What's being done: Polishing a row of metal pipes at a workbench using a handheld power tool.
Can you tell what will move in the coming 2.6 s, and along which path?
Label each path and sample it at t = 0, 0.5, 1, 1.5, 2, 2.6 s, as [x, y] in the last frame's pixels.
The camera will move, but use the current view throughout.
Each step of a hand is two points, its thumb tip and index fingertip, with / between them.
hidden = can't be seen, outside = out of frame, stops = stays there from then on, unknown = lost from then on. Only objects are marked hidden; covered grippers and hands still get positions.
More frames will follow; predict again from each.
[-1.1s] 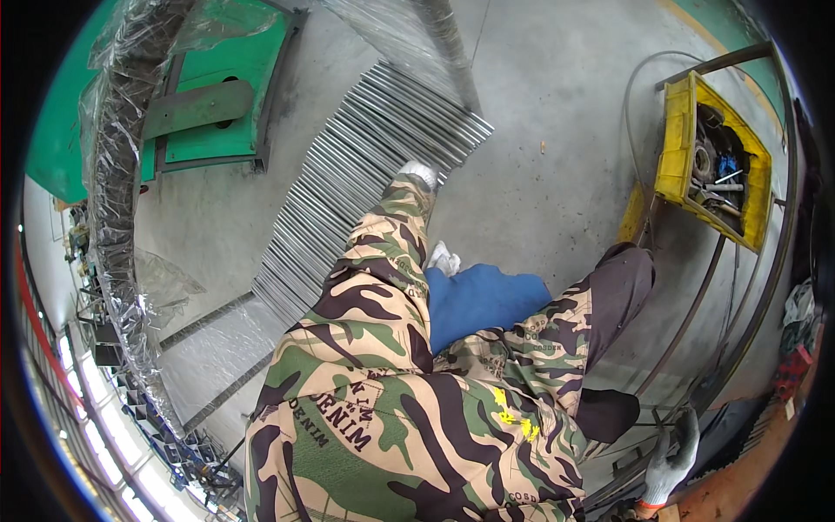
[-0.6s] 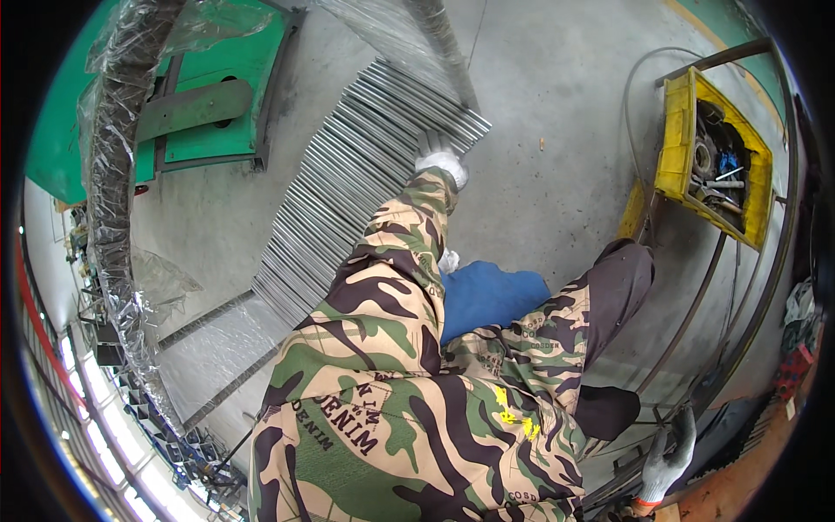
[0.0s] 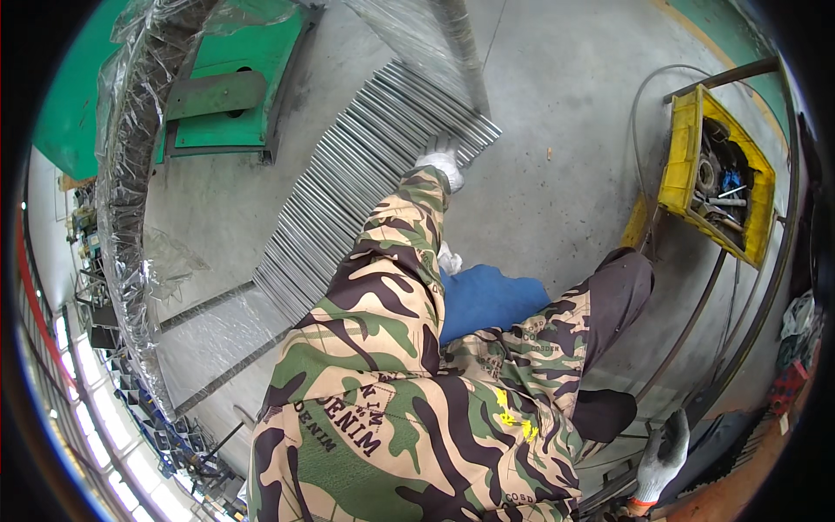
left hand: [462, 170]/[457, 135] [472, 170]/[456, 136] [466, 172]/[462, 136] [473, 169]/[446, 137] [475, 170]/[451, 141] [467, 247]/[441, 215]
right hand: [659, 438]/[681, 415] [662, 441]/[682, 417] [654, 450]/[681, 422] [650, 454]/[675, 429] [645, 460]/[670, 436] [665, 443]/[687, 421]

